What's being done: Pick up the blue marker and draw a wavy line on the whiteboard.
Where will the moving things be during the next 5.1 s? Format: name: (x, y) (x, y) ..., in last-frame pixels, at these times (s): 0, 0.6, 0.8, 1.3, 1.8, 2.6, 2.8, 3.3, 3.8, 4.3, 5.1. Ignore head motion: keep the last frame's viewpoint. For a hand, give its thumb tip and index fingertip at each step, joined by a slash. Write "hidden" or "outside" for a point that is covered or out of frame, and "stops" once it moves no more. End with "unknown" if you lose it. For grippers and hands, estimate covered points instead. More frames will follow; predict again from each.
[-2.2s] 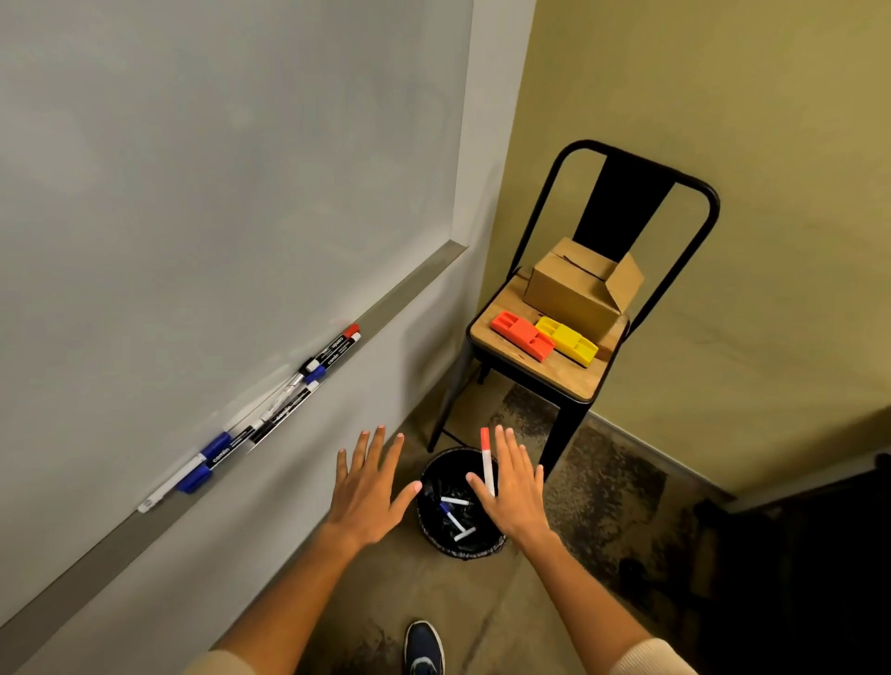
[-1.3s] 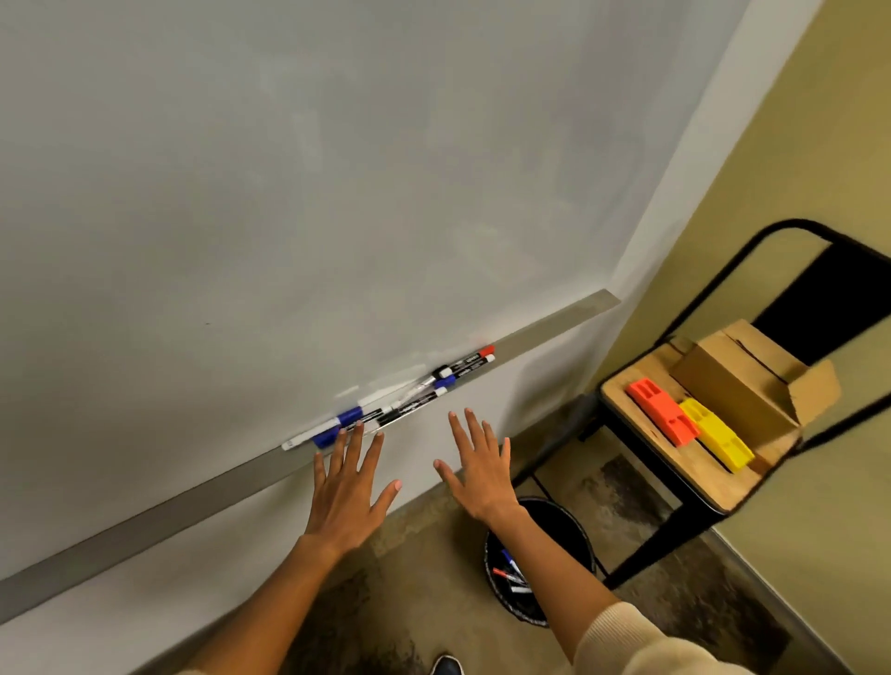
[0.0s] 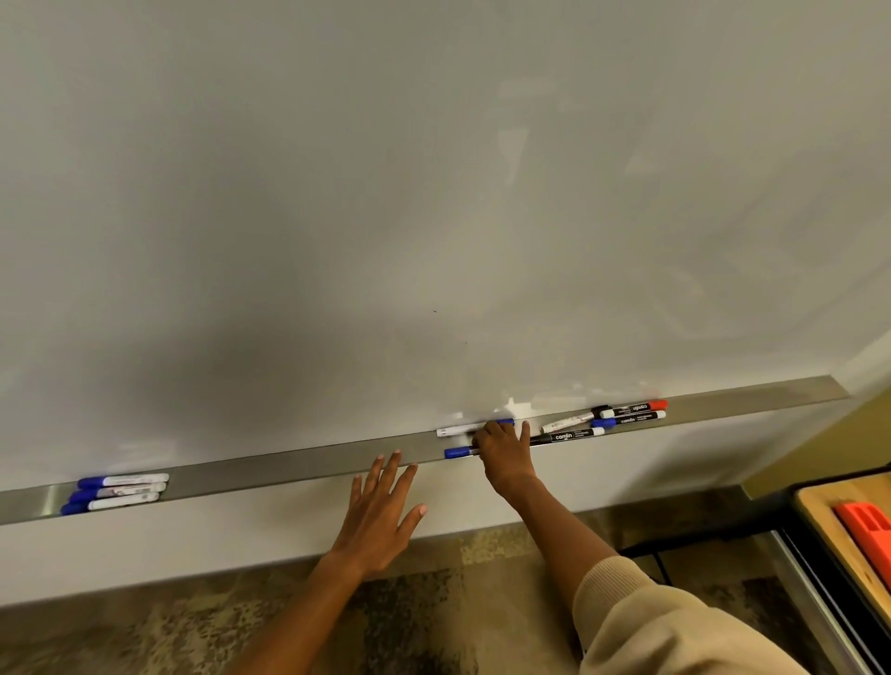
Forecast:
blue marker with black label: (477, 450) (465, 444) (484, 438) (557, 410) (608, 391) (832, 376) (730, 300) (551, 64) outside (518, 6) (556, 339)
left hand: (425, 507)/(412, 456) (437, 466)/(434, 435) (449, 449)/(449, 439) (516, 430)/(517, 420) (566, 403)/(552, 414) (472, 399)/(471, 409) (483, 304)/(484, 309) (389, 73)/(387, 61) (419, 100)/(414, 58) (418, 104)/(417, 66) (471, 313)/(479, 287)
right hand: (496, 464)/(482, 436) (473, 445)/(462, 433) (486, 443)/(488, 425) (570, 388)/(539, 408) (637, 370)/(598, 384) (860, 357)/(812, 356) (769, 276)/(716, 284) (528, 46)/(534, 26) outside outside (605, 299)/(526, 311)

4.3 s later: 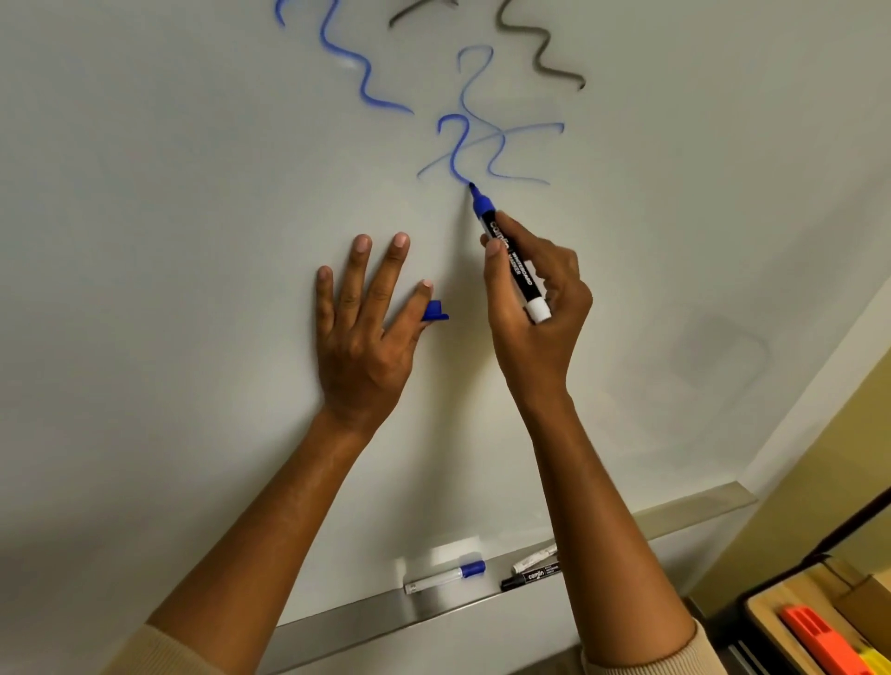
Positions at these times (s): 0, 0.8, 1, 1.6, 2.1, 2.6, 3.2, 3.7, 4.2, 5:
blue marker with black label: (510, 255) (550, 493) (538, 520) (391, 611) (234, 672) outside outside outside stops
white marker with blue cap: (445, 578) (445, 578) (445, 578) (445, 578) (445, 578) (445, 578) (445, 578) (445, 578) (445, 578) (439, 598)
left hand: (422, 300)/(422, 275) (472, 473)/(472, 444) (486, 519)/(488, 497) (389, 616)/(379, 621) outside/(221, 666) outside outside outside/(221, 671) outside/(342, 629) outside/(379, 628)
right hand: (499, 246)/(503, 222) (592, 459)/(524, 470) (570, 481)/(516, 504) (410, 573)/(392, 607) (261, 661)/(262, 663) outside outside (281, 672)/(310, 613) (412, 626)/(428, 597) (463, 621)/(449, 604)

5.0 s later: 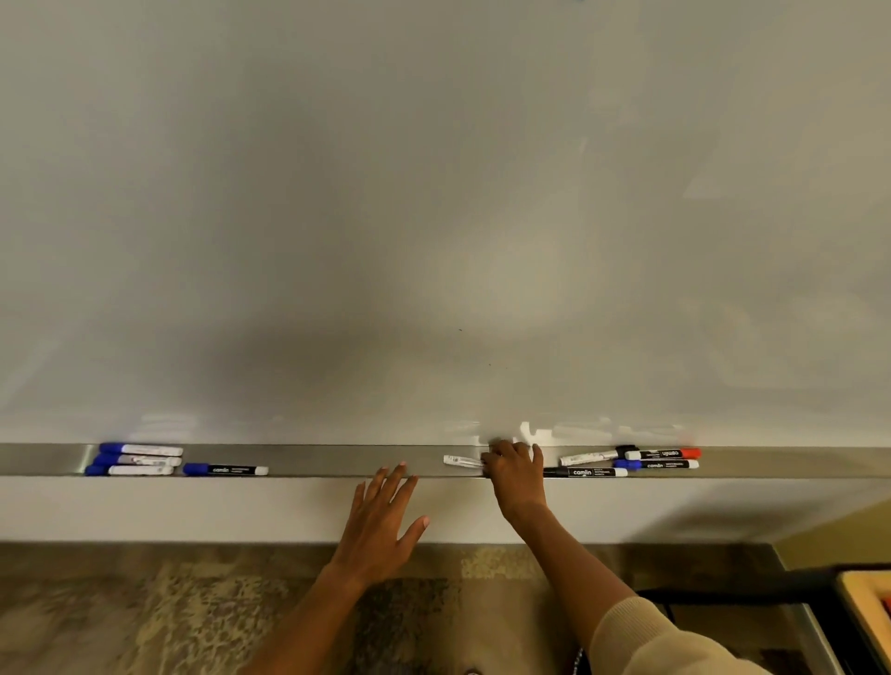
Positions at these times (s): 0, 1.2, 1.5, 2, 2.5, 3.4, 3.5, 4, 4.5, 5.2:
white marker with blue cap: (480, 463) (607, 390) (693, 338) (548, 121) outside (546, 322) (545, 342) (566, 402) (619, 461) (696, 613)
left hand: (427, 518)/(414, 470) (457, 422)/(455, 441) (452, 387)/(458, 387) (380, 139)/(384, 116) (404, 132)/(403, 84) (420, 291)/(425, 254) (434, 315)/(443, 280) (524, 424)/(522, 404) (594, 476)/(575, 467) (676, 629)/(693, 550)
right hand: (497, 488)/(488, 471) (593, 381)/(568, 380) (673, 324)/(649, 320) (497, 81)/(500, 54) outside (550, 285)/(487, 297) (548, 306)/(486, 321) (574, 384)/(537, 411) (630, 454)/(603, 475) (727, 628)/(700, 609)

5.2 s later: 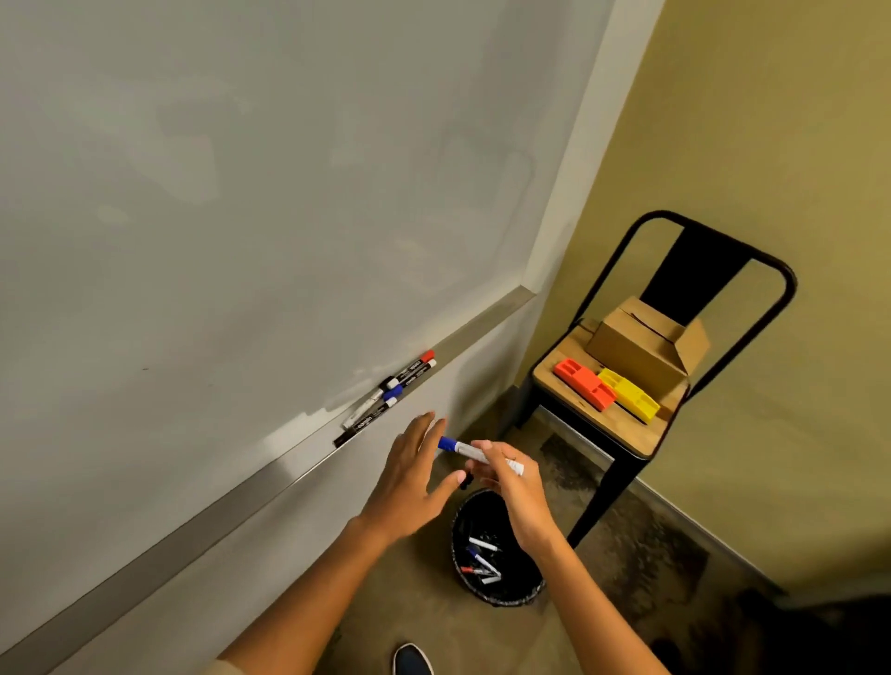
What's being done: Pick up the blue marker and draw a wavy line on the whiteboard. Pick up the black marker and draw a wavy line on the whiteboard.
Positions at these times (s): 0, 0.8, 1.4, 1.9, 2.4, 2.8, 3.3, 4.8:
white marker with blue cap: (482, 455) (506, 534) (479, 540) (479, 540) (479, 540) (479, 540) hidden hidden
black marker with black label: (361, 425) (361, 425) (361, 425) (361, 425) (364, 425) (310, 435) (241, 417) outside
left hand: (463, 471)/(447, 415) (479, 491)/(465, 447) (403, 471)/(384, 431) (336, 469)/(310, 439) (315, 483)/(295, 454) (282, 468)/(262, 433) (205, 452)/(203, 459) outside
right hand: (483, 445)/(468, 448) (551, 493)/(569, 467) (445, 456)/(455, 419) (369, 436)/(362, 411) (378, 428)/(363, 415) (311, 437)/(306, 429) (226, 399)/(233, 414) outside

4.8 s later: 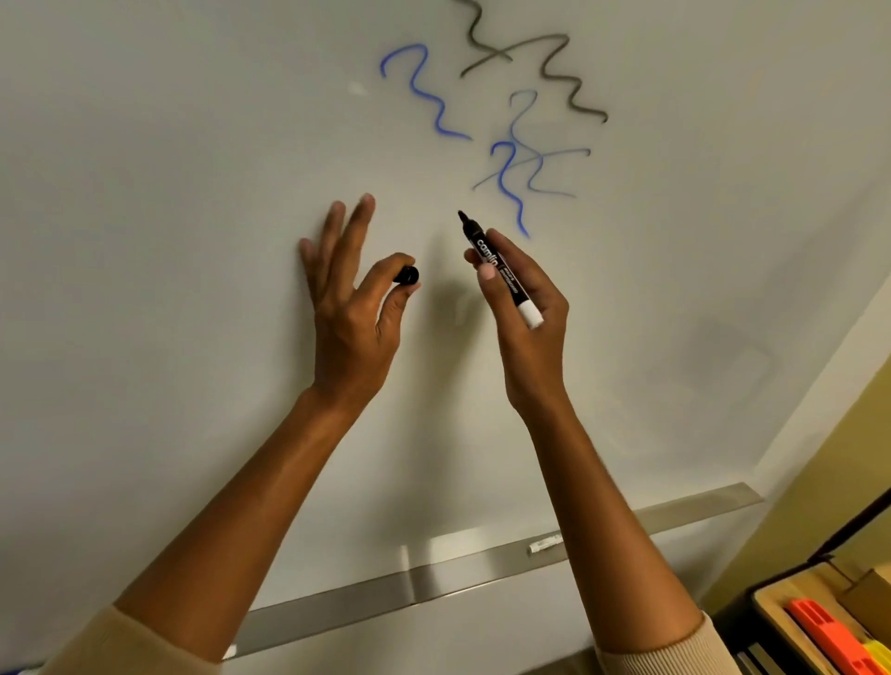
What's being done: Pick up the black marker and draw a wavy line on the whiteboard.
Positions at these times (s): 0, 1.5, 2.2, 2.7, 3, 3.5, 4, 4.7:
black marker with black label: (501, 270) (516, 379) (478, 487) (426, 526) (357, 548) (216, 640) (195, 650) (179, 654)
left hand: (408, 275)/(408, 270) (417, 361)/(411, 347) (435, 486)/(433, 471) (419, 532)/(418, 529) (346, 553)/(342, 557) (185, 655)/(191, 636) (160, 665)/(163, 655) (206, 654)/(207, 642)
right hand: (485, 269)/(490, 236) (526, 357)/(502, 360) (492, 457)/(469, 479) (426, 498)/(414, 525) (357, 523)/(341, 547) (243, 641)/(239, 631) (225, 634)/(211, 633) (272, 649)/(287, 614)

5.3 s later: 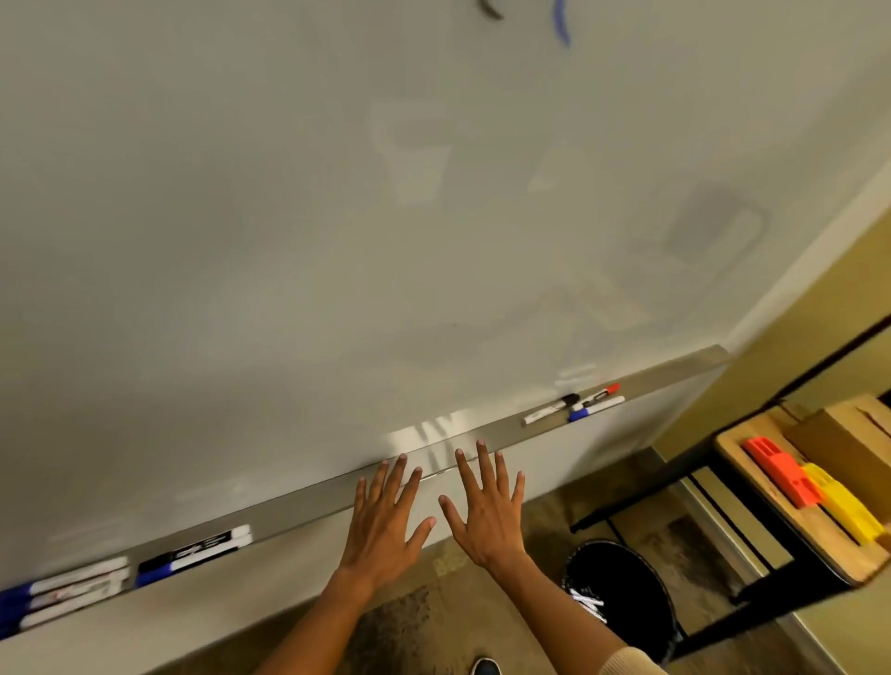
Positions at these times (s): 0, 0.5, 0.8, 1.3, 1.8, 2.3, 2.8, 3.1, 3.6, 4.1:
white marker with black cap: (551, 409) (551, 409) (551, 409) (552, 413) (520, 410) (497, 397) (516, 379) (544, 377) (693, 358) (623, 265)
left hand: (433, 517)/(416, 468) (529, 498)/(510, 451) (548, 483)/(529, 442) (529, 470)/(509, 435) (515, 464)/(489, 438) (481, 422)/(477, 418) (494, 407)/(486, 401) (519, 406)/(502, 410) (519, 421)/(517, 435) (510, 280)/(506, 275)
right hand: (438, 494)/(460, 457) (541, 463)/(554, 430) (556, 434)/(561, 416) (552, 435)/(537, 413) (509, 421)/(505, 410) (505, 381)/(502, 387) (523, 357)/(495, 385) (555, 350)/(526, 376) (702, 345)/(675, 351) (634, 244)/(601, 244)

